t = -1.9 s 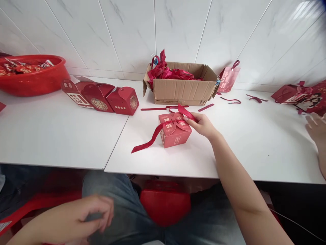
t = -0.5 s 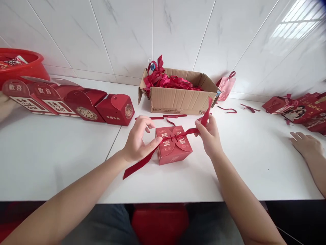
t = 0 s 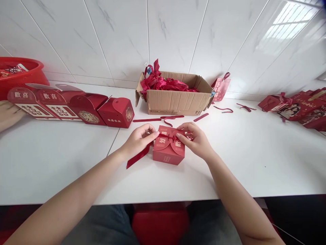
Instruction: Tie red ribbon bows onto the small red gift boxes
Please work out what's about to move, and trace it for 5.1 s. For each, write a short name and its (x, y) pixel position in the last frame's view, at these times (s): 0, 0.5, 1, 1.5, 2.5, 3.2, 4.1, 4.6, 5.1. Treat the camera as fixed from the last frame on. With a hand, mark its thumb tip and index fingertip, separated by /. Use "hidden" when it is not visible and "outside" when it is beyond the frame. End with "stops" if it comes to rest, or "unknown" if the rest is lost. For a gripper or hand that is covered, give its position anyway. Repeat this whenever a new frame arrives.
small red gift box: (169, 146) (167, 145) (168, 144) (168, 144) (175, 155) (180, 154) (183, 157) (180, 156) (180, 159)
red satin ribbon: (169, 137) (168, 136) (167, 137) (166, 137) (175, 147) (185, 136) (183, 143) (190, 148) (185, 144)
left hand: (160, 133)/(155, 137) (156, 131)/(149, 138) (151, 127)/(146, 145) (151, 128)/(150, 145) (165, 146)/(166, 138) (176, 131)/(176, 131) (175, 132)/(177, 138) (176, 135)/(180, 141) (176, 134)/(181, 142)
right hand: (177, 134)/(178, 130) (176, 133)/(193, 140) (180, 131)/(190, 142) (184, 135)/(187, 148) (193, 155)/(189, 151) (190, 139)/(188, 139) (187, 141)/(190, 145) (200, 133)/(199, 149) (187, 154)/(191, 153)

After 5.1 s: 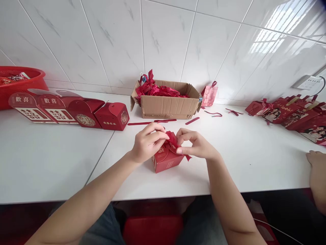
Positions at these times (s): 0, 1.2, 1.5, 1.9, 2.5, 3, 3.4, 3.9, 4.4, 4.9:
small red gift box: (168, 154) (167, 154) (166, 154) (166, 154) (168, 148) (168, 149) (168, 148) (167, 145) (164, 146) (164, 147)
red satin ribbon: (172, 142) (172, 145) (172, 145) (173, 145) (175, 141) (173, 148) (171, 140) (171, 136) (169, 131) (169, 131)
left hand: (164, 133)/(169, 139) (165, 133)/(169, 139) (165, 134)/(170, 140) (173, 138)/(170, 139) (167, 138)/(165, 137) (167, 137)/(164, 140) (165, 135)/(158, 140) (160, 136)/(147, 138) (178, 119)/(173, 123) (167, 133)/(166, 130)
right hand: (174, 150)/(178, 150) (170, 141)/(168, 141) (169, 140)/(168, 142) (169, 140)/(168, 141) (173, 135)/(174, 137) (176, 144)/(170, 144) (170, 138)/(168, 138) (169, 132)/(167, 134) (165, 137)/(169, 145) (164, 132)/(166, 140)

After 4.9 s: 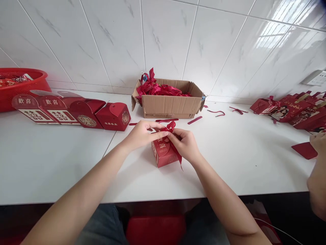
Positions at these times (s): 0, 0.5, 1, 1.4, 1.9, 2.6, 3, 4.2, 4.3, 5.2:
small red gift box: (166, 149) (165, 150) (163, 148) (162, 148) (162, 153) (163, 154) (163, 153) (160, 157) stops
red satin ribbon: (170, 132) (167, 133) (165, 137) (165, 137) (166, 144) (168, 144) (167, 145) (161, 145) (162, 145) (159, 150)
left hand: (168, 134)/(168, 131) (166, 135)/(162, 136) (163, 135)/(159, 128) (163, 135)/(159, 129) (162, 136)/(159, 130) (162, 142)/(163, 143) (161, 142)/(164, 142) (156, 141)/(158, 144) (156, 141)/(158, 145) (153, 145)/(155, 148)
right hand: (166, 133)/(167, 141) (166, 133)/(172, 133) (164, 138)/(164, 136) (165, 137)/(163, 135) (162, 140)/(163, 146) (165, 140)/(165, 145) (166, 139)/(163, 143) (174, 140)/(170, 136) (175, 147)/(170, 140) (172, 146)/(162, 147)

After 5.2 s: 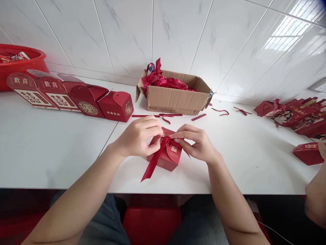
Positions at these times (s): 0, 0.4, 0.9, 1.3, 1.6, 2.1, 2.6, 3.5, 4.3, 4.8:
left hand: (158, 137)/(160, 141) (159, 140)/(166, 138) (163, 136)/(164, 140) (161, 135)/(163, 137) (161, 133)/(162, 136) (159, 136)/(161, 131) (167, 134)/(166, 137) (167, 129)/(163, 133) (165, 126)/(161, 130) (172, 132)/(169, 129)
right hand: (179, 140)/(169, 139) (180, 140)/(168, 136) (184, 137)/(168, 139) (182, 138)/(164, 136) (180, 141)/(161, 142) (179, 142)/(160, 145) (179, 141)/(161, 145) (181, 136)/(169, 131) (182, 132)/(172, 128) (178, 134)/(173, 130)

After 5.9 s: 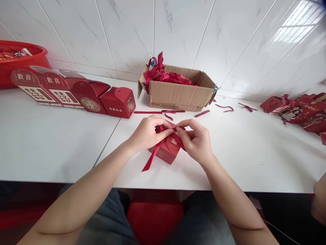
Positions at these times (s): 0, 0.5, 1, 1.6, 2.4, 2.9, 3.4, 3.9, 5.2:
left hand: (175, 130)/(173, 131) (169, 126)/(162, 130) (164, 122)/(160, 126) (161, 121)/(162, 118) (164, 124)/(166, 122) (166, 123)/(167, 123) (162, 120)/(162, 125) (161, 120)/(160, 126) (168, 120)/(167, 128)
right hand: (180, 129)/(178, 130) (182, 131)/(175, 128) (185, 136)/(169, 132) (186, 129)/(179, 122) (183, 129)/(180, 129) (179, 128)/(177, 131) (184, 128)/(182, 133) (186, 125)/(184, 131) (182, 133)/(168, 128)

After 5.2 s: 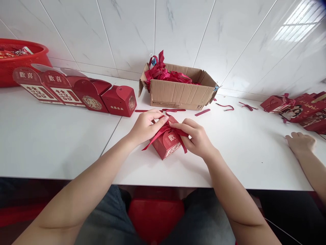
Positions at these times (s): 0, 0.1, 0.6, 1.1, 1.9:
red satin ribbon: (168, 128) (167, 128) (166, 129) (163, 131) (161, 131)

